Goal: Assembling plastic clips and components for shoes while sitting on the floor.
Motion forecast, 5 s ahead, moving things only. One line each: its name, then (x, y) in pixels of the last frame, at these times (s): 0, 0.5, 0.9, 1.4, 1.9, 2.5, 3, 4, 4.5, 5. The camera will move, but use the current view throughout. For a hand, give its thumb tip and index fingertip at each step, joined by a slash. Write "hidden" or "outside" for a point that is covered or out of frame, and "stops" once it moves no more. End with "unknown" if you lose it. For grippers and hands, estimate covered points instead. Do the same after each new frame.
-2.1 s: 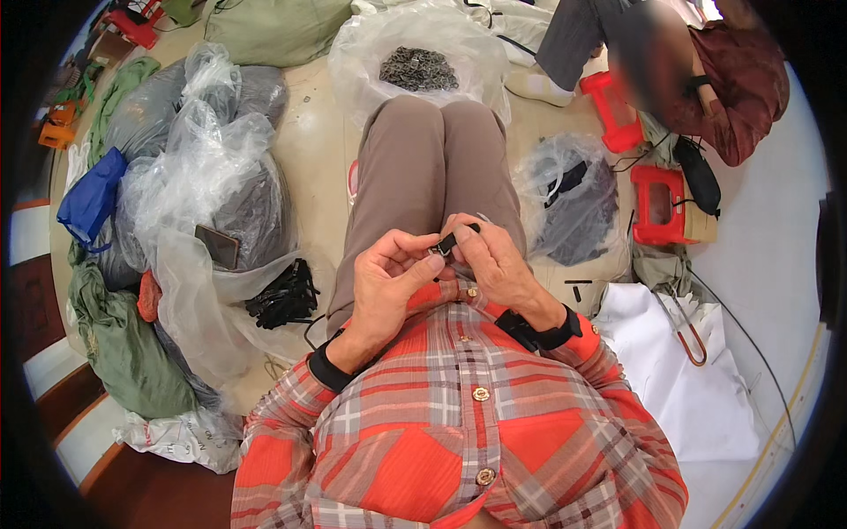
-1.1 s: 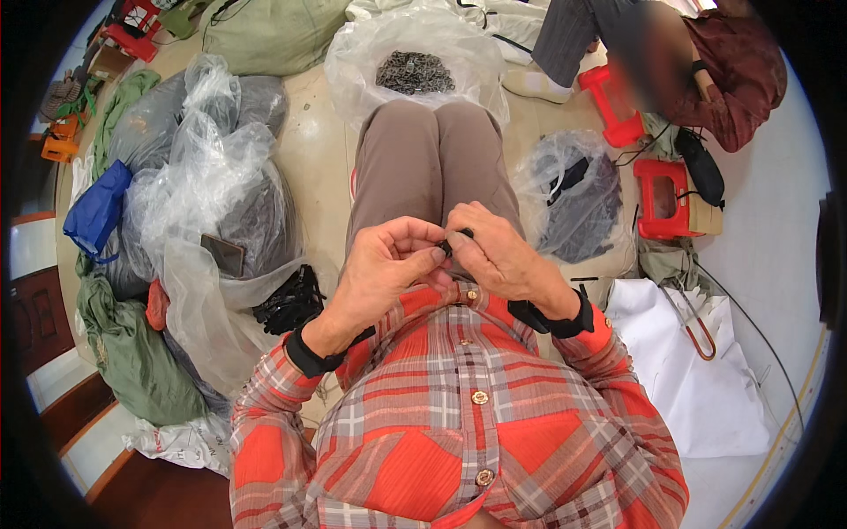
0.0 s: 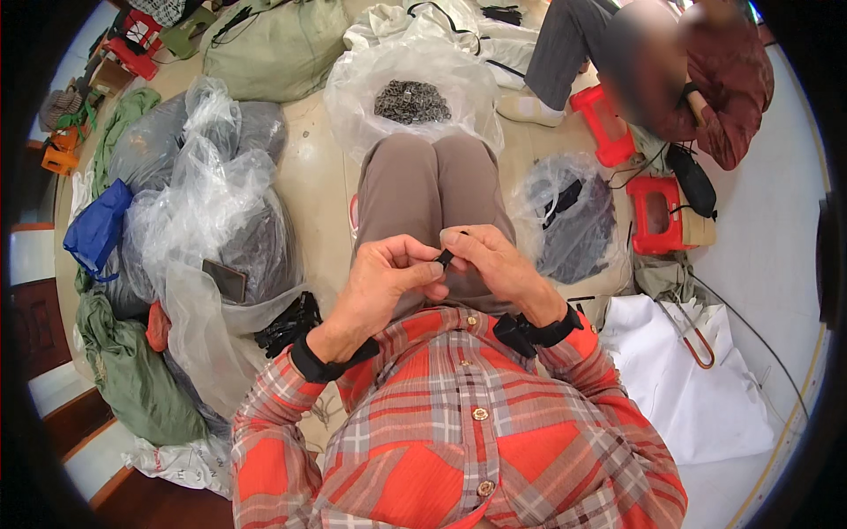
black strap with metal buckle: (446, 257) (445, 251) (439, 259) (439, 272) (433, 282) (434, 270) (435, 278) stops
left hand: (437, 267)/(440, 261) (439, 259)/(441, 253) (444, 272)/(449, 264) (427, 281)/(436, 267) (438, 301)/(443, 271) (443, 284)/(444, 260) (453, 289)/(448, 270) (450, 294)/(449, 273) (450, 301)/(450, 269) (437, 308)/(433, 290)
right hand: (447, 236)/(463, 265) (445, 239)/(455, 255) (463, 299)/(467, 290) (469, 326)/(464, 310) (444, 287)/(448, 266) (455, 282)/(439, 259) (452, 267)/(454, 271) (457, 272)/(457, 277) (455, 280)/(455, 284) (452, 290)/(450, 280)

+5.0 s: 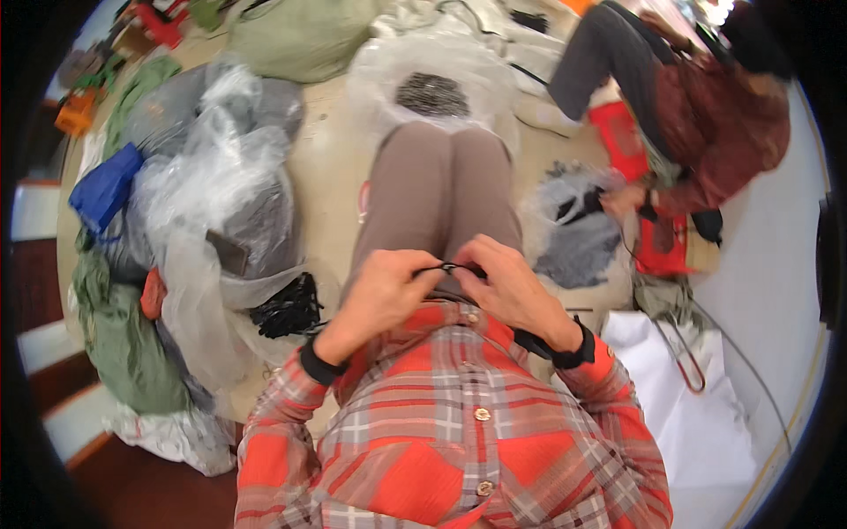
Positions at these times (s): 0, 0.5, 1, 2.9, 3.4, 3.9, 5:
black strap with metal buckle: (447, 267) (330, 264) hidden hidden hidden hidden hidden
bunch of black straps: hidden hidden hidden (568, 246) (560, 259) (599, 257) (448, 254)
left hand: (447, 291)/(444, 274) (309, 273)/(314, 272) (263, 316)/(263, 315) unknown
right hand: (464, 276)/(464, 266) (427, 255)/(422, 250) (437, 252)/(434, 247) (553, 239)/(583, 238) (577, 246)/(581, 249) (608, 239)/(605, 239) (531, 251)/(520, 230)

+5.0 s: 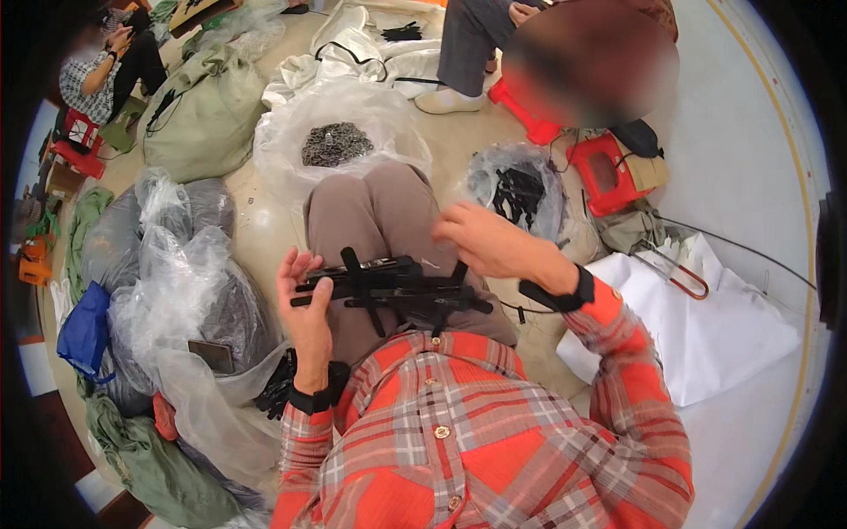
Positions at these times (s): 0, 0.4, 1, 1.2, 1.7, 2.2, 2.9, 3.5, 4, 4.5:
bunch of black straps: (394, 287) (412, 288) (402, 298) (383, 304) stops
black strap: hidden hidden (511, 254) (430, 276) (369, 202) (387, 201) (399, 187) (361, 271) (375, 281) (371, 281)
small metal buckle: hidden hidden hidden hidden hidden hidden (310, 154) (318, 289) (334, 292) (331, 292)
left hand: (326, 281)/(295, 250) (376, 321)/(402, 271) (372, 332)/(379, 291) (432, 303)/(427, 266) (347, 184)/(357, 183) (336, 145)/(331, 141) (297, 152)/(305, 145) (321, 301)/(311, 275) (338, 304)/(330, 279) (328, 302)/(327, 277)
right hand: (459, 252)/(440, 238) (490, 268)/(481, 259) (543, 248)/(531, 239) (438, 287)/(434, 261) (406, 224)/(395, 203) (404, 213)/(403, 202) (420, 197)/(414, 198) (389, 276)/(378, 259) (398, 285)/(384, 271) (396, 285)/(381, 273)

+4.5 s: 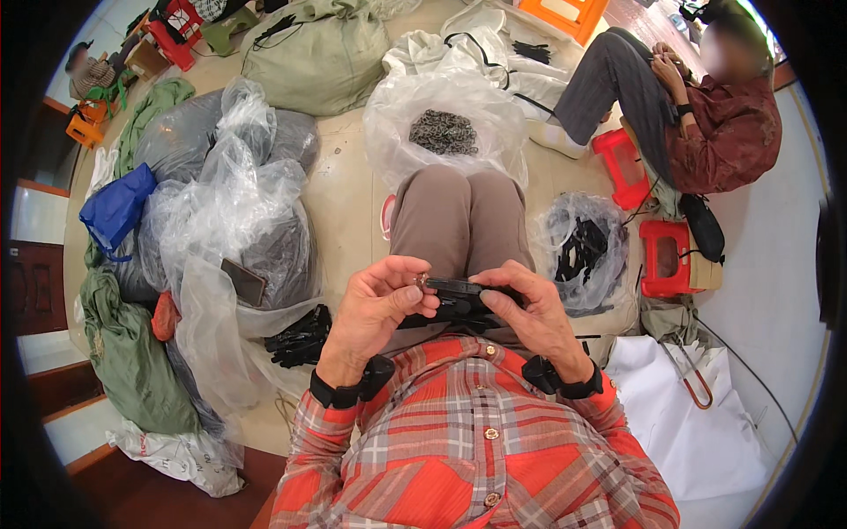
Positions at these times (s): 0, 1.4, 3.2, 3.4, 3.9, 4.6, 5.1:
black strap: (466, 287) (465, 315) (437, 311) (443, 306) (456, 296) (474, 281) (465, 299)
small metal buckle: (423, 282) (449, 316) hidden hidden hidden (456, 290) (451, 301)
left hand: (418, 290)/(424, 266) (447, 329)/(451, 306) (440, 311)/(443, 289) (446, 310)/(449, 290) (444, 294)/(448, 285) (447, 296)/(452, 280) (446, 306)/(448, 295)
right hand: (486, 299)/(477, 283) (463, 316)/(459, 317) (439, 329)/(458, 301) (444, 310)/(462, 299) (452, 293)/(455, 293) (467, 281)/(466, 290) (457, 308)/(464, 304)

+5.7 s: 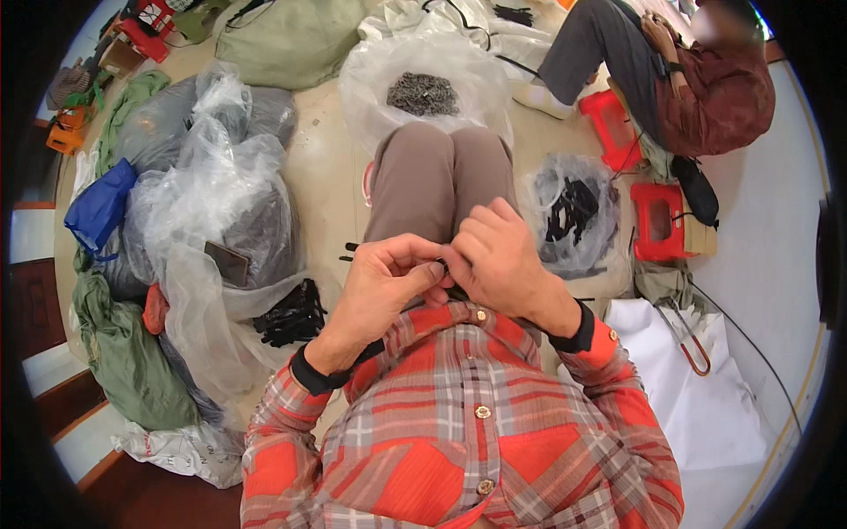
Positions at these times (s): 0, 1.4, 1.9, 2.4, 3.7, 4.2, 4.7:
black strap: (442, 266) (432, 275) (419, 263) (413, 249) (432, 276) (429, 278) (426, 280)
left hand: (438, 265)/(446, 254) (427, 267)/(436, 256) (430, 276)/(431, 248) (426, 263)/(421, 243) (441, 289)/(443, 265) (440, 298)/(443, 279) (444, 291)/(441, 268)
right hand: (442, 250)/(461, 252) (441, 293)/(457, 283) (441, 267)/(436, 241) (433, 264)/(415, 240) (451, 276)/(451, 255) (455, 289)/(445, 255) (451, 280)/(454, 272)

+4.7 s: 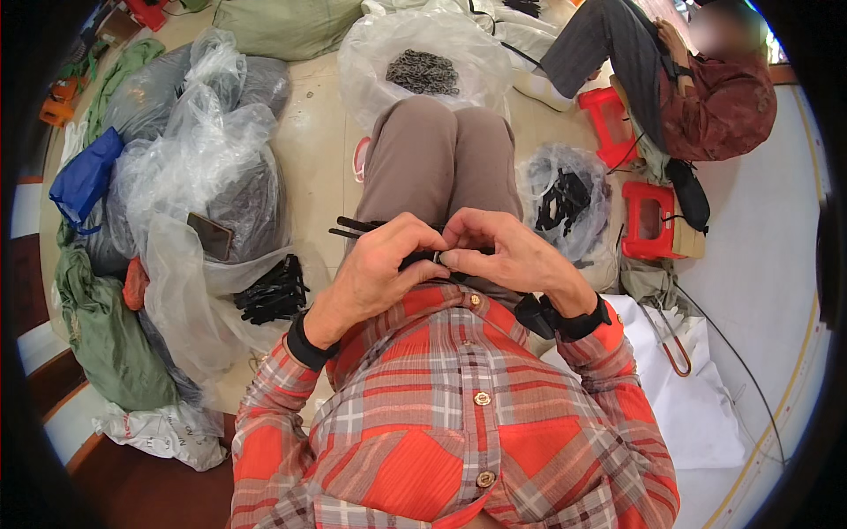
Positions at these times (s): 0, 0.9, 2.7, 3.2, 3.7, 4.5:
bunch of black straps: (390, 234) (390, 234) (413, 250) (411, 246) (408, 246) (431, 252)
black strap: (423, 258) (453, 253) (267, 291) hidden hidden hidden
left hand: (441, 270)/(440, 245) (432, 256)/(433, 246) (254, 302)/(260, 304) (249, 225)/(257, 239) (421, 89)/(419, 88) (420, 54)/(422, 53)
right hand: (450, 259)/(452, 251) (452, 261)/(455, 245) (432, 224)/(439, 231) (450, 228)/(450, 220) (444, 234)/(443, 223) (486, 174)/(481, 172)

